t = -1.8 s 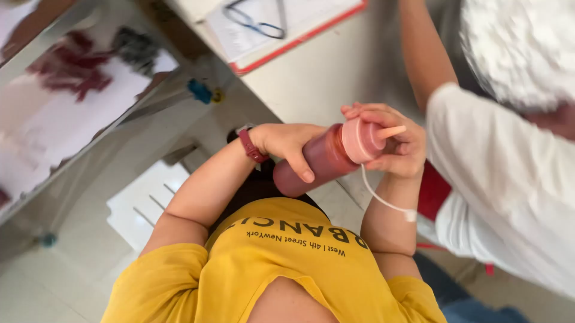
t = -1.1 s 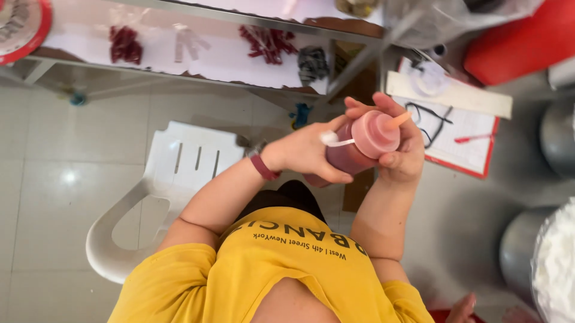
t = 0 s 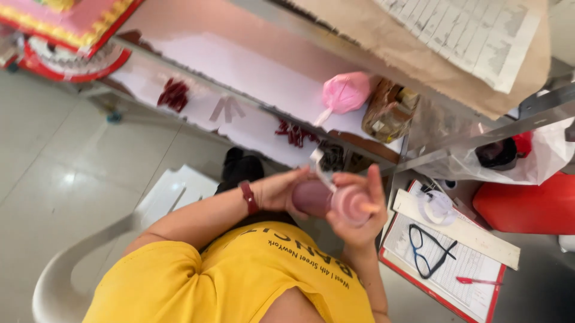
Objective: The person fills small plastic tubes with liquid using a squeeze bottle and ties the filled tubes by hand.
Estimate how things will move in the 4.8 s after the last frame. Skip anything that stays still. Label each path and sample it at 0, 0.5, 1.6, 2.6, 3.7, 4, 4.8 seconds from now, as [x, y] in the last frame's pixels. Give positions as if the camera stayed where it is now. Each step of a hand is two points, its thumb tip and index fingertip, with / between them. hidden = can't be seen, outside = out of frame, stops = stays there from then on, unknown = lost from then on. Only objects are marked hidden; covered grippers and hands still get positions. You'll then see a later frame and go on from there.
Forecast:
squeeze bottle of red liquid: [331, 200] [246, 213] [250, 101] [200, 55] stops
small clear plastic tube: [218, 109] [218, 109] [218, 109] [218, 109] [229, 88] [228, 87] [215, 83]
left hand: [305, 167]/[326, 183] [268, 198]/[269, 214] [238, 102]/[249, 99] [210, 46]/[207, 52] [207, 107]/[208, 105] [212, 109]/[207, 85] [259, 72]/[264, 74]
right hand: [330, 212]/[374, 167] [236, 219]/[284, 195] [298, 108]/[322, 104] [224, 119]/[229, 112] [274, 75]/[270, 76] [275, 80]/[275, 82] [278, 72]/[278, 71]

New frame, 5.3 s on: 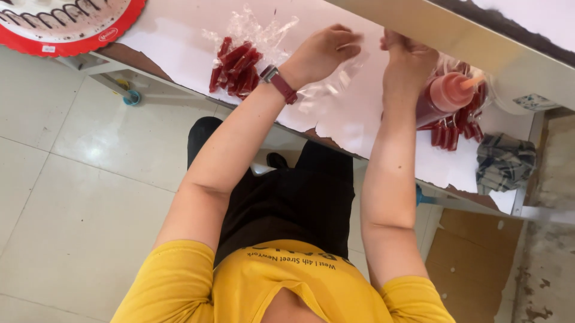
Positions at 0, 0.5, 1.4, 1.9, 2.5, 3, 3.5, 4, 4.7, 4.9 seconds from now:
small clear plastic tube: [374, 42] [386, 14] [374, 118] [373, 118] [371, 138] [368, 147] [365, 144] [387, 144] [409, 150] [397, 143]
left hand: [360, 54]/[352, 29] [377, 19]/[378, 20] [363, 119]/[363, 119] [357, 124]/[357, 127] [356, 134]/[348, 150] [328, 140]/[322, 155] [373, 140]/[374, 135] [367, 165]/[367, 160] [343, 195]/[343, 189] [365, 172]/[372, 137]
right hand: [389, 27]/[391, 23] [392, 8]/[397, 17] [396, 123]/[394, 112] [397, 116]/[393, 112] [404, 129]/[397, 131] [416, 134]/[417, 132] [380, 137]/[384, 127] [402, 121]/[403, 120] [475, 119]/[463, 115] [429, 121]/[425, 118]

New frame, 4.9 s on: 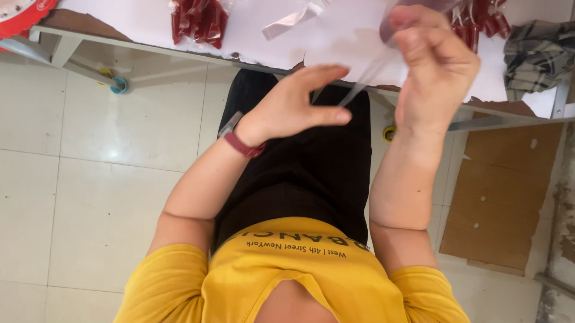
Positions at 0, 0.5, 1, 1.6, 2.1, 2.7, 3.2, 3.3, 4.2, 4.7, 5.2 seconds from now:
squeeze bottle of red liquid: [400, 13] [400, 13] [400, 13] [397, 9] [439, 30] [383, 27] [374, 42] [372, 44] [373, 46] [379, 44] [385, 44]
small clear plastic tube: [370, 74] [386, 76] [297, 117] [290, 100] [296, 107] [303, 107] [297, 143] [293, 144] [295, 143] [302, 140] [309, 136]
left hand: [343, 118]/[345, 75] [336, 139]/[337, 134] [322, 64]/[327, 60] [298, 83]/[296, 75] [300, 104]/[296, 97] [318, 104]/[309, 84] [333, 112]/[318, 58] [329, 112]/[314, 65] [328, 114]/[312, 66] [327, 118]/[317, 78] [329, 118]/[314, 70]
right hand: [404, 36]/[401, 33] [452, 21]/[439, 24] [401, 35]/[370, 25] [428, 20]/outside [458, 53]/[402, 30] [387, 37]/[406, 5] [397, 35]/[397, 10] [392, 37]/[395, 12] [391, 42]/[394, 15] [397, 44]/[394, 22] [400, 49]/[408, 18]

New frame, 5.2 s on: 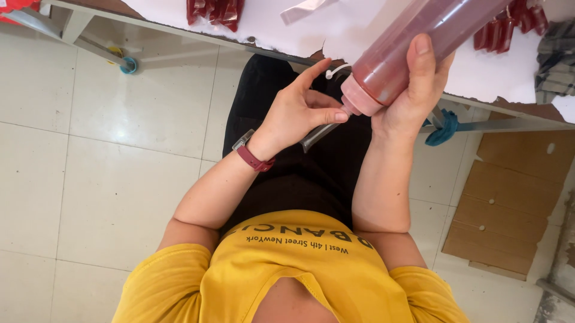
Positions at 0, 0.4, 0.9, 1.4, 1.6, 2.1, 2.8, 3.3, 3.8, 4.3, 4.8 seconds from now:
squeeze bottle of red liquid: [413, 43] [419, 42] [416, 40] [411, 29] [409, 27] [415, 27] [418, 25] [421, 24] [421, 26] [436, 44] [443, 21]
small clear plastic tube: [321, 133] [332, 130] [329, 129] [327, 115] [327, 114] [327, 119] [330, 123] [328, 124] [327, 126] [254, 70] hidden
left hand: [343, 116]/[330, 64] [347, 122]/[348, 73] [342, 121]/[344, 78] [339, 108]/[344, 65] [340, 106]/[344, 61] [341, 109]/[350, 62] [343, 108]/[351, 62] [344, 107]/[354, 60] [343, 108]/[353, 65] [253, 41]/[251, 0] outside
right hand: [426, 48]/[436, 14] [424, 48]/[443, 15] [412, 51]/[436, 20] [410, 43]/[421, 4] [399, 39]/outside [403, 36]/outside [411, 31]/outside [416, 22]/outside [431, 19]/outside [455, 36]/[421, 17] [443, 39]/[405, 15]

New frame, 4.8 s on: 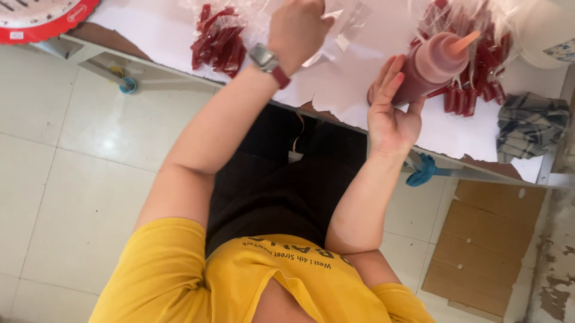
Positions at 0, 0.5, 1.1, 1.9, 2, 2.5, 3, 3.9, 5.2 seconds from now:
squeeze bottle of red liquid: [426, 69] [409, 57] stops
small clear plastic tube: [332, 16] [338, 61] [318, 100] [316, 104] [332, 108] [298, 97] [294, 101] [294, 104] [314, 131]
left hand: [329, 23]/[315, 16] [334, 49]/[338, 46] [307, 103]/[312, 104] [322, 115]/[323, 89] [330, 111]/[332, 101] [272, 75]/[276, 69] [228, 73]/[234, 74] [284, 83]/[285, 77] [324, 99]/[316, 91]
right hand: [426, 84]/[394, 62] [367, 88]/[342, 79] [365, 83]/[364, 76] [325, 103]/[329, 101] [338, 91]/[338, 91] [319, 128]/[314, 120] [352, 121]/[351, 118] [352, 128]/[370, 86] [325, 118]/[324, 102]

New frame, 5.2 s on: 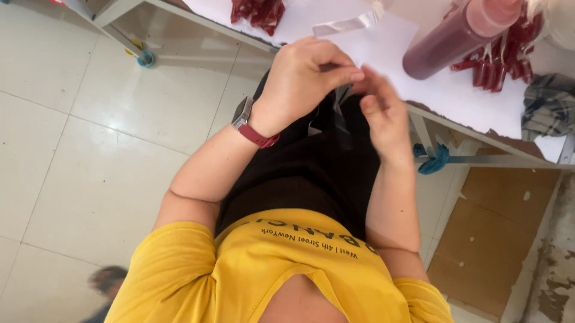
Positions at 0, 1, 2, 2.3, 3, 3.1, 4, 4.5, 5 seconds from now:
squeeze bottle of red liquid: [456, 38] [456, 38] [459, 30] [448, 43] [477, 52] [466, 49] [445, 48] [438, 47] [433, 48]
small clear plastic tube: [341, 109] [328, 81] [321, 96] [330, 87] [341, 110] [351, 103] [318, 146] [319, 141] [320, 135]
left hand: [358, 74]/[349, 66] [361, 46]/[356, 38] [337, 70]/[339, 66] [338, 82]/[338, 73] [362, 106]/[361, 90] [364, 105]/[364, 89] [367, 108]/[361, 67] [362, 113]/[356, 77] [358, 109]/[353, 80]
right hand: [356, 95]/[354, 80] [335, 118]/[347, 82] [472, 50]/[452, 9] [482, 49]/[459, 25] [465, 67]/[476, 38] [463, 60]/[473, 31] [459, 51]/[434, 34] [448, 51]/[424, 37] [443, 53]/[422, 39]

